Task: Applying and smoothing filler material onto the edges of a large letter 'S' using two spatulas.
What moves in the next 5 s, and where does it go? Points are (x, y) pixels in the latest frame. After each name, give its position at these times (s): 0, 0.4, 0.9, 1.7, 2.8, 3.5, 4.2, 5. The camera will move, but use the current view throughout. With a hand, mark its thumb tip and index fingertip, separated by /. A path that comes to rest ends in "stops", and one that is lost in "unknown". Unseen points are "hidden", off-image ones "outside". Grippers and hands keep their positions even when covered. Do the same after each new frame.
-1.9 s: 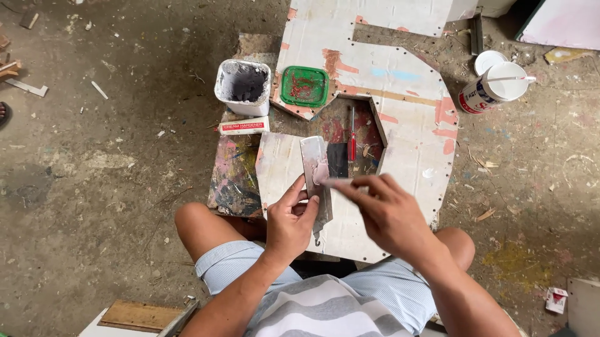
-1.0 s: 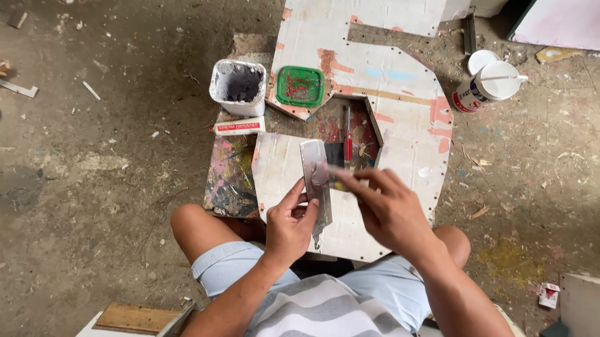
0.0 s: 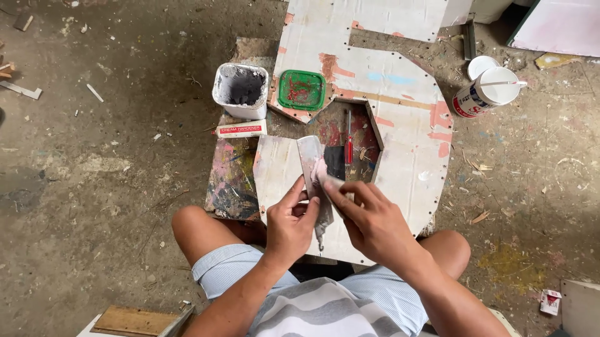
narrow metal spatula with hooked end: (316, 183) (318, 186) (335, 192) (336, 182) (326, 191) (323, 228) (344, 194) (346, 189)
wide rectangular metal scraper: (337, 185) (344, 185) (366, 173) (378, 178) (387, 174) (363, 201) (388, 221) (397, 179)
left hand: (314, 204)/(306, 175) (310, 207)/(303, 179) (327, 206)/(321, 176) (336, 198)/(326, 178) (317, 198)/(338, 201) (331, 202)/(347, 194) (334, 195)/(340, 179) (346, 203)/(338, 190)
right hand: (344, 209)/(322, 189) (357, 202)/(331, 185) (371, 189)/(370, 170) (380, 188)/(383, 163) (396, 158)/(399, 153) (357, 193)/(364, 181) (380, 221)/(380, 204) (413, 186)/(412, 156)

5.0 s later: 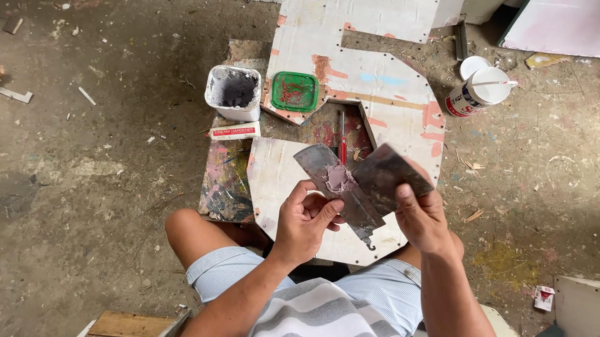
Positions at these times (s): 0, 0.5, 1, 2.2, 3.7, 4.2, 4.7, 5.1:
narrow metal spatula with hooked end: (339, 190) (323, 184) (388, 231) (326, 176) (334, 206) (331, 194) (323, 175) (324, 179)
wide rectangular metal scraper: (390, 180) (376, 208) (385, 181) (376, 205) (437, 161) (370, 205) (342, 184) (355, 177)
left hand: (339, 204)/(331, 192) (323, 199)/(315, 185) (382, 241)/(376, 224) (326, 191)/(319, 175) (330, 205)/(332, 204) (324, 188)/(326, 188) (321, 180)/(321, 169) (318, 184)/(317, 170)
right hand: (405, 187)/(404, 157) (383, 204)/(356, 187) (379, 158)/(353, 175) (385, 192)/(394, 179) (468, 167)/(490, 147) (377, 196)/(364, 180) (350, 203)/(339, 179) (364, 193)/(353, 171)

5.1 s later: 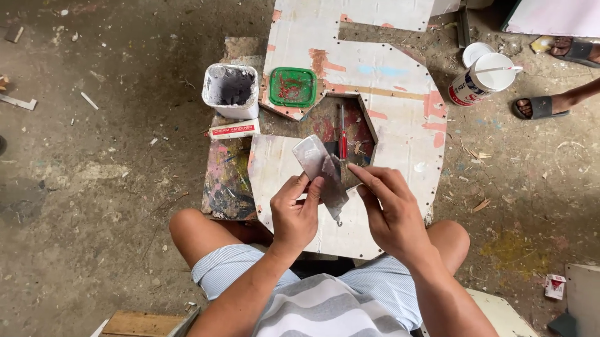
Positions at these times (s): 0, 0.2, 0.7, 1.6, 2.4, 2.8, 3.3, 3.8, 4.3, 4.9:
narrow metal spatula with hooked end: (322, 175) (322, 177) (320, 177) (332, 194) (335, 184) (325, 183) (309, 175) (322, 229) (330, 208) (299, 188)
wide rectangular metal scraper: (352, 172) (350, 181) (352, 180) (361, 167) (394, 172) (369, 218) (387, 203) (391, 171) (387, 181) (356, 221)
left hand: (317, 181)/(315, 167) (316, 184)/(313, 169) (314, 186)/(310, 170) (323, 192)/(326, 178) (330, 188)/(330, 184) (320, 187)/(318, 180) (307, 178)/(305, 172) (324, 205)/(334, 211) (320, 201)/(322, 201) (292, 190)/(294, 191)
right hand: (362, 188)/(350, 166) (355, 193)/(341, 174) (359, 193)/(346, 172) (371, 191)/(356, 178) (416, 185)/(429, 154) (374, 207)/(355, 190) (392, 187)/(392, 167) (408, 156)/(409, 153) (410, 168)/(400, 172) (366, 204)/(362, 188)

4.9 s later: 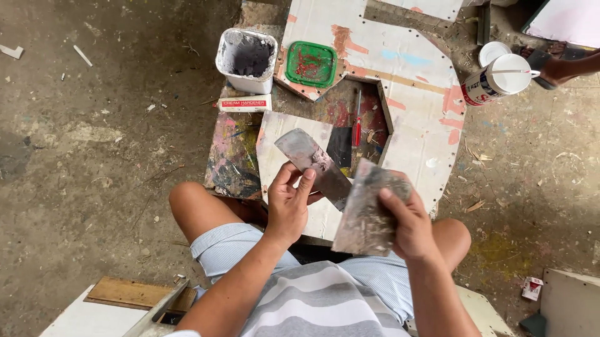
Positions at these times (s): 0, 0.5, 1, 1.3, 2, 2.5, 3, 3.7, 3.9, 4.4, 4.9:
narrow metal spatula with hooked end: (316, 170) (322, 171) (228, 175) (244, 178) (254, 176) (254, 175) (250, 173) (238, 171) (238, 171) (218, 168) (229, 168)
wide rectangular metal scraper: (370, 209) (351, 205) (379, 189) (301, 157) (271, 134) (269, 134) (263, 148) (273, 146) (274, 140) (273, 140) (271, 145)
left hand: (309, 171)/(310, 172) (324, 186)/(326, 179) (218, 167)/(218, 167) (237, 170)/(235, 169) (247, 168)/(246, 165) (246, 166)/(248, 163) (244, 166)/(245, 161) (231, 163)/(233, 158) (232, 164)/(233, 159) (216, 158)/(216, 154) (224, 163)/(227, 158)
right hand: (383, 193)/(380, 176) (364, 185)/(361, 173) (392, 184)/(393, 159) (304, 164)/(294, 154) (280, 137)/(270, 131) (277, 136)/(268, 131) (272, 152)/(262, 144) (283, 150)/(269, 142) (285, 146)/(272, 133) (283, 147)/(267, 137) (280, 146)/(269, 142)

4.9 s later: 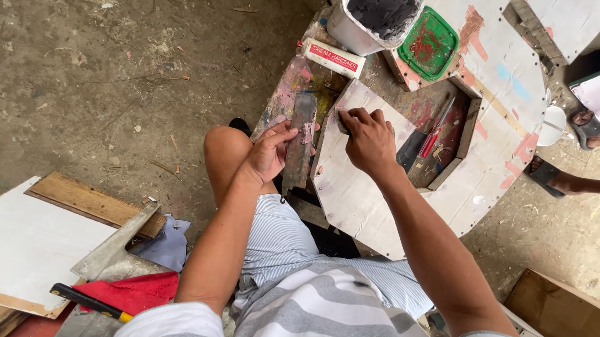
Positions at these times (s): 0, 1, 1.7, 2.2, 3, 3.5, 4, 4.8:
narrow metal spatula with hooked end: (301, 139) (296, 142) (298, 144) (298, 142) (296, 141) (298, 135) (284, 172) (386, 184)
wide rectangular metal scraper: (344, 123) (371, 98) (369, 106) (347, 119) (368, 102) (348, 162) (345, 132) (448, 185)
left hand: (298, 131)/(302, 126) (297, 129)/(301, 122) (300, 132)/(304, 125) (300, 131)/(305, 124) (294, 130)/(299, 124) (291, 129)/(294, 126) (273, 161)/(276, 160) (367, 170)/(367, 180)
right hand: (356, 130)/(341, 118) (374, 117)/(344, 109) (377, 112)/(362, 101) (354, 123)/(345, 117) (372, 112)/(359, 100) (363, 162)/(344, 160) (355, 139)/(339, 123) (483, 197)/(472, 184)

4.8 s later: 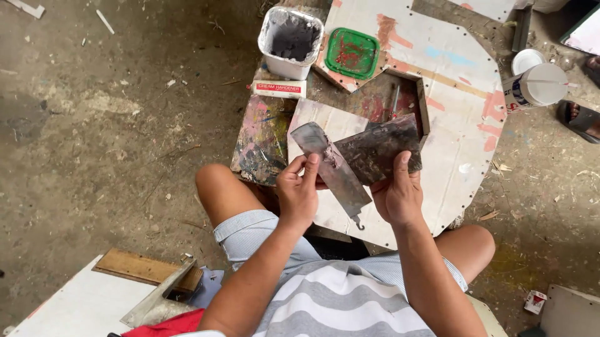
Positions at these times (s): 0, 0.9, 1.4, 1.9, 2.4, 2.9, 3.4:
narrow metal spatula with hooked end: (331, 168) (324, 150) (331, 153) (331, 167) (241, 172) stops
wide rectangular metal scraper: (378, 152) (377, 192) (363, 192) (381, 180) (327, 177) (308, 158) (305, 156)
left hand: (310, 160)/(315, 170) (308, 154)/(312, 152) (329, 166)/(334, 163) (319, 175)/(330, 164) (225, 166)/(225, 177) (222, 165)/(224, 171) (224, 166)/(227, 167)
right hand: (409, 152)/(397, 145) (380, 176)/(379, 159) (371, 169)/(367, 160) (388, 157)/(385, 147) (336, 187)/(316, 177) (317, 177)/(293, 184) (312, 174)/(293, 182)

